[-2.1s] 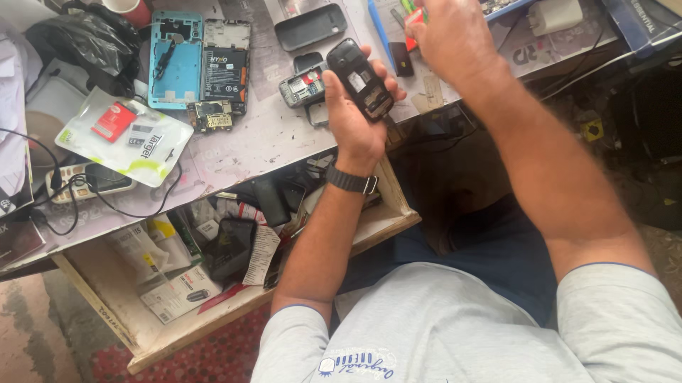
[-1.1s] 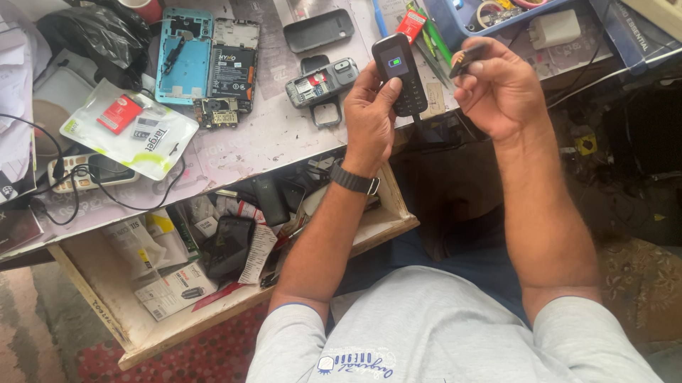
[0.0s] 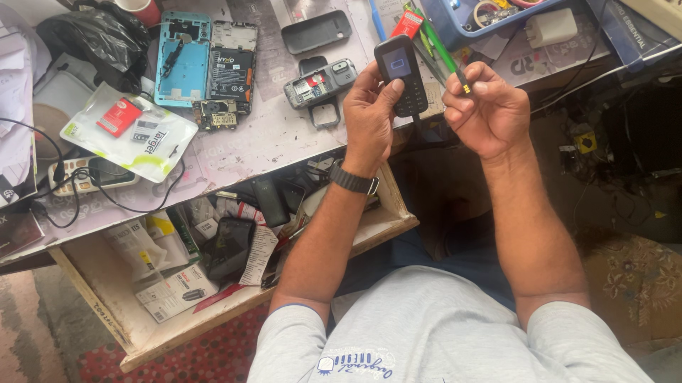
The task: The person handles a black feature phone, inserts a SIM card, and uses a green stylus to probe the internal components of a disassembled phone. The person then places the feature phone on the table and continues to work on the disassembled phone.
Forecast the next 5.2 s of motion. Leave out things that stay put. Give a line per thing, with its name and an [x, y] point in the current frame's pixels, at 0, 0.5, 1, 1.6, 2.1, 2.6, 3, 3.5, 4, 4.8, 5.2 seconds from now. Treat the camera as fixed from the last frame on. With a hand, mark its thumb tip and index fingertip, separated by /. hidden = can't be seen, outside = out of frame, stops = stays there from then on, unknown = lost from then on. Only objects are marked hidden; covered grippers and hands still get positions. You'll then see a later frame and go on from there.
black phone battery with yellow sticker: [464, 82] [466, 85] [466, 84] [448, 87] [425, 95] hidden hidden hidden hidden hidden hidden
charging cable with black plug: [417, 123] [416, 127] [416, 126] [416, 123] [419, 119] [433, 120] [438, 126] stops
left hand: [400, 84]/[390, 55] [401, 86]/[392, 57] [400, 84]/[391, 57] [393, 82]/[385, 58] [387, 82]/[379, 67] [389, 85]/[379, 69] [393, 86]/[384, 63] stops
right hand: [483, 86]/[475, 80] [488, 81]/[476, 82] [488, 77]/[477, 85] [452, 86]/[457, 67] [419, 117]/[431, 104] [421, 117]/[432, 109] [422, 118]/[435, 111] stops

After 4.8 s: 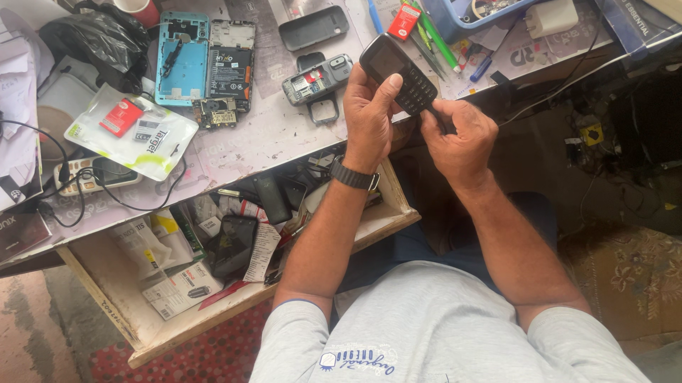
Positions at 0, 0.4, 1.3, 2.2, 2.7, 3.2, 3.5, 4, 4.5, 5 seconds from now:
black feature phone: [399, 74] [397, 74] [409, 80] [383, 69] [381, 86] [396, 89] [397, 91] [396, 90] [397, 92] [397, 95]
black phone battery with yellow sticker: hidden hidden hidden hidden [424, 78] [396, 102] [396, 105] stops
charging cable with black plug: [441, 118] [441, 119] [431, 127] [421, 105] [396, 137] [395, 141] [395, 142] [393, 141] [393, 142] hidden
left hand: [396, 78]/[387, 55] [396, 78]/[386, 53] [411, 86]/[404, 62] [375, 70]/[369, 47] [369, 66]/[394, 48] [373, 65]/[415, 51] [375, 66]/[415, 53] [374, 68]/[412, 64] [374, 71]/[411, 81] [375, 73]/[411, 86]
right hand: [424, 111]/[437, 104] [425, 111]/[437, 104] [434, 94]/[432, 80] [425, 72]/[438, 63] [440, 67]/[446, 51] [410, 87]/[404, 79] [408, 89]/[402, 83] [404, 89]/[398, 87] [399, 90]/[394, 88] [399, 98]/[402, 91]

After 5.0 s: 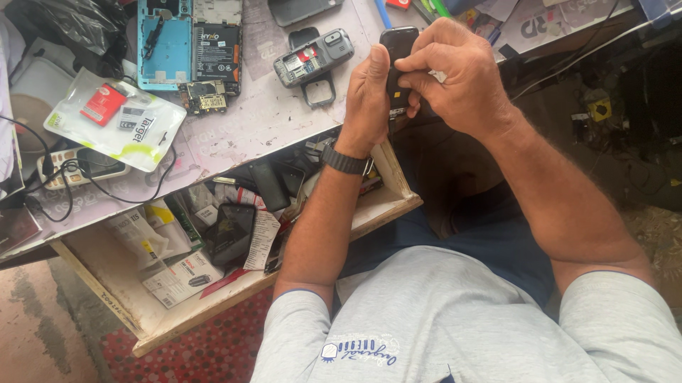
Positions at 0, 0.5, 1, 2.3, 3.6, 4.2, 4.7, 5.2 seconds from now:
black feature phone: [399, 73] [397, 74] [396, 76] [404, 50] [422, 38] stops
left hand: [375, 49]/[413, 63] [392, 59]/[415, 47] [394, 68]/[418, 43] [399, 56]/[402, 33] [406, 60]/[416, 50] [401, 53]/[413, 39] stops
right hand: [401, 77]/[404, 69] [410, 69]/[408, 72] [407, 72]/[410, 77] [419, 75]/[414, 61] [445, 44]/[435, 39] [434, 57]/[428, 35] [431, 74]/[431, 40] [432, 72]/[432, 40]

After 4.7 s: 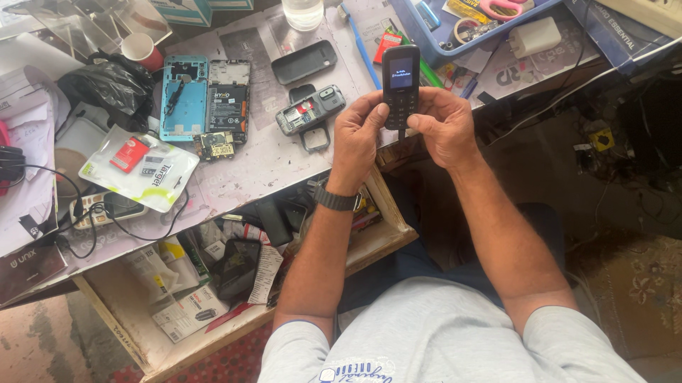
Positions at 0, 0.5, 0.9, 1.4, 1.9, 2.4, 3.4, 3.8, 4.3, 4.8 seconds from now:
black feature phone: [401, 87] [402, 87] [401, 87] [399, 88] [470, 74] [561, 55] [416, 126] [417, 135] [409, 135] [412, 142]
black phone battery with yellow sticker: hidden hidden hidden hidden hidden hidden [421, 135] [419, 140] [410, 144] [411, 153]
black phone back cover: [304, 62] [304, 62] [304, 62] [304, 62] [304, 62] [304, 62] [304, 62] [286, 60] [384, 48] [473, 137]
charging cable with black plug: [402, 135] [402, 135] [401, 134] [399, 136] [464, 120] [531, 105] [434, 168] [423, 174] [412, 184] [406, 190]
left hand: [385, 105]/[392, 92] [386, 104]/[393, 91] [385, 104]/[393, 91] [383, 106]/[392, 93] [384, 110]/[388, 98] [386, 114]/[388, 101] [413, 110]/[431, 104] [406, 107]/[438, 116] [388, 106]/[440, 109] [394, 117]/[441, 118]
right hand: [411, 120]/[409, 92] [412, 119]/[410, 92] [412, 118]/[408, 91] [410, 119]/[407, 93] [459, 101]/[462, 83] [544, 77]/[555, 61] [416, 117]/[415, 105] [325, 55]/[299, 52] [409, 60]/[381, 37] [497, 153]/[472, 106]

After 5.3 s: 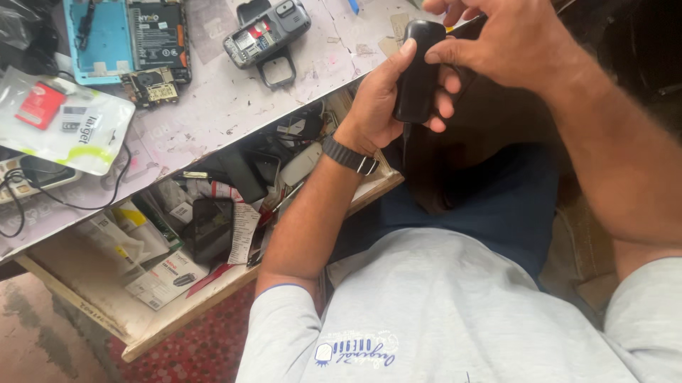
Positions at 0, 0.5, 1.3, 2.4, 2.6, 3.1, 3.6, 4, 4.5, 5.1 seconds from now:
black feature phone: [419, 72] [416, 67] [419, 82] [423, 71] [417, 75] [425, 78] [421, 81] [440, 83] [438, 97] [436, 101]
black phone back cover: [419, 72] [416, 67] [420, 82] [428, 69] [428, 70] [429, 74] [424, 76] [442, 79] [440, 94] [437, 99]
charging cable with black plug: [407, 133] [417, 125] hidden hidden [454, 122] [468, 114] [470, 115] [496, 119] [476, 136] [463, 143]
left hand: [402, 36]/[452, 52] [416, 49]/[447, 44] [398, 46]/[421, 37] [411, 66]/[405, 27] [410, 68]/[406, 38] [411, 76]/[413, 44] [397, 74]/[404, 51] [422, 84]/[433, 53] [412, 94]/[439, 59] [405, 101]/[438, 58]
right hand: [429, 56]/[432, 10] [429, 104]/[437, 53] [428, 108]/[431, 96] [439, 109]/[436, 84] [424, 115]/[438, 91] [435, 103]/[447, 80] [433, 119]/[446, 86] [469, 105]/[486, 86] [454, 123]/[484, 110] [440, 140]/[478, 130]

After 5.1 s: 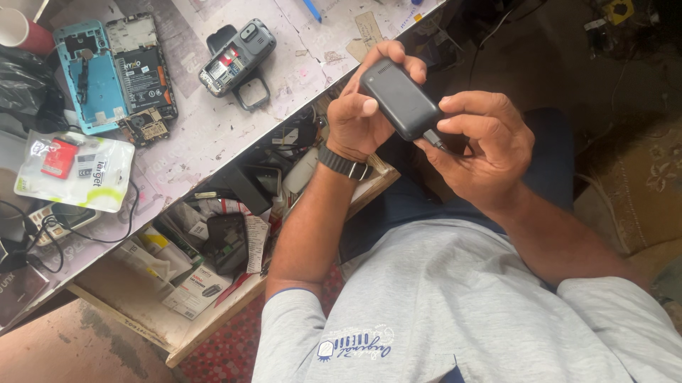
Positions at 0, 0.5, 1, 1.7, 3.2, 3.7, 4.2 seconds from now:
black feature phone: [401, 99] [405, 95] [408, 90] [410, 74] outside outside outside
black phone back cover: [401, 98] [405, 94] [408, 89] [410, 72] hidden hidden hidden
charging cable with black plug: [434, 138] [433, 130] [446, 129] [452, 118] hidden outside outside
left hand: [370, 104]/[399, 54] [378, 92]/[414, 57] [381, 93]/[408, 41] [404, 91]/[407, 27] [406, 65]/[405, 47] stops
right hand: [412, 138]/[445, 124] [415, 125]/[434, 107] [413, 140]/[440, 98] [425, 123]/[446, 86] outside outside outside

